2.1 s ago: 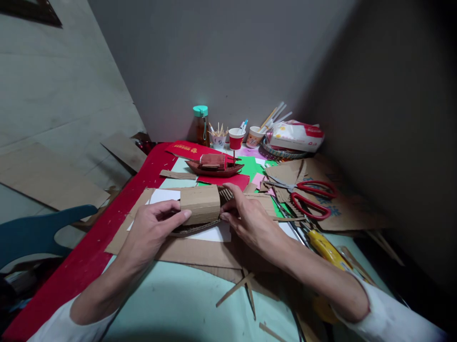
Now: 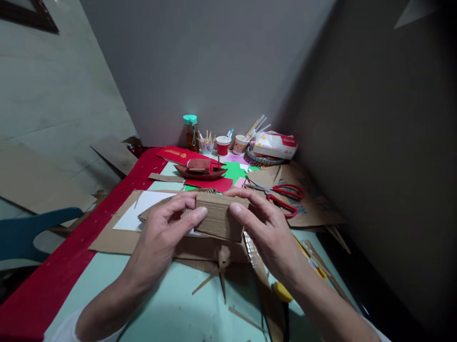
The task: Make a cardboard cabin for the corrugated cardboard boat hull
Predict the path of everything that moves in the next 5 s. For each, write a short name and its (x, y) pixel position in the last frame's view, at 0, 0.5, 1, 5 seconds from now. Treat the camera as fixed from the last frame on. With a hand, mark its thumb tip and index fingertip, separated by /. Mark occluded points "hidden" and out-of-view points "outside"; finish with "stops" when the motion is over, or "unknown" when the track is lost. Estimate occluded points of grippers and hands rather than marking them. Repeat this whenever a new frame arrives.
folded cardboard cabin piece: (220, 217) (222, 214) (223, 222) (187, 162)
white marker with blue tip: (230, 134) (230, 134) (230, 134) (231, 111)
left hand: (208, 208)/(206, 218) (215, 208)/(210, 217) (222, 217)/(213, 221) (185, 155)/(188, 166)
right hand: (230, 204)/(224, 199) (230, 204)/(224, 197) (225, 215)/(228, 208) (230, 107)/(229, 109)

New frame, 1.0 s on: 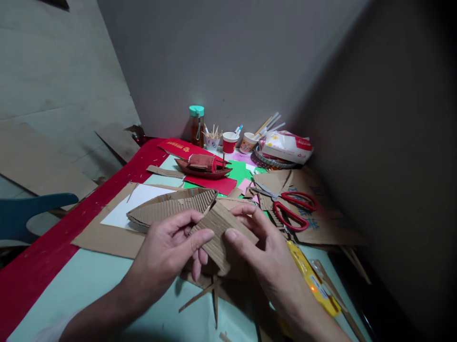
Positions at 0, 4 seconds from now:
folded cardboard cabin piece: (223, 235) (187, 158)
white marker with blue tip: (239, 130) (245, 99)
left hand: (222, 230)/(211, 231) (185, 149)/(188, 162)
right hand: (227, 228)/(231, 218) (244, 97)/(242, 100)

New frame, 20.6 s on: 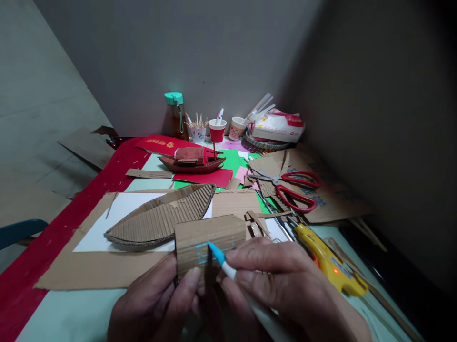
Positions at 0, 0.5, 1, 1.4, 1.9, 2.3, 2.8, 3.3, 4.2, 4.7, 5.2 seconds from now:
folded cardboard cabin piece: hidden hidden (197, 239) (205, 232) (187, 209) (177, 194) (172, 212) (170, 221) (163, 226) stops
white marker with blue tip: hidden (275, 289) (367, 293) (336, 254) (259, 200) (224, 170) (215, 191) (210, 201) (205, 212) stops

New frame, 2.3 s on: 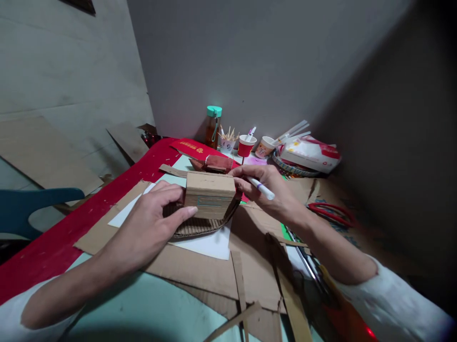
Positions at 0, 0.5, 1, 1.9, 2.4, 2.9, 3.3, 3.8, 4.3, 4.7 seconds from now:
folded cardboard cabin piece: (210, 196) (199, 211) (196, 220) (189, 222) (188, 222) (189, 223) (187, 222) (186, 208) (169, 247) hidden
white marker with blue tip: (257, 184) (243, 202) (237, 211) (230, 220) (230, 221) (229, 221) (237, 225) (234, 212) hidden hidden
left hand: (200, 203)/(196, 214) (194, 223)/(190, 228) (182, 236)/(176, 245) (166, 230)/(161, 247) (163, 227)/(149, 251) (169, 228)/(166, 242) unknown
right hand: (232, 182)/(225, 188) (225, 193)/(215, 199) (221, 202)/(220, 215) (222, 209)/(207, 214) (220, 205)/(208, 213) (226, 213)/(206, 215) (218, 207)/(202, 204) (221, 198)/(205, 200) (213, 268)/(214, 298) unknown

